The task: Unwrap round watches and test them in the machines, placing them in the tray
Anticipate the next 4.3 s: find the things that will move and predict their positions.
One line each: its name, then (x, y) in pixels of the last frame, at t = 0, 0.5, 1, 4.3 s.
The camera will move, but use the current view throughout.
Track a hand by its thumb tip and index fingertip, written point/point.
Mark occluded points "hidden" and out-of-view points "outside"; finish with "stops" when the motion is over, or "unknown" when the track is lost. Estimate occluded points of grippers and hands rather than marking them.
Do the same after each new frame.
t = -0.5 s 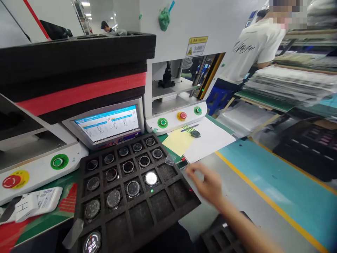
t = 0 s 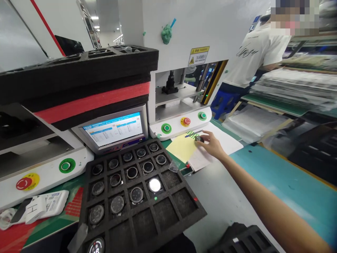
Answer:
round black watch: (200, 139) (162, 231) outside outside
right hand: (198, 134)/(198, 132) (171, 250)/(153, 202) outside (172, 168)/(178, 171)

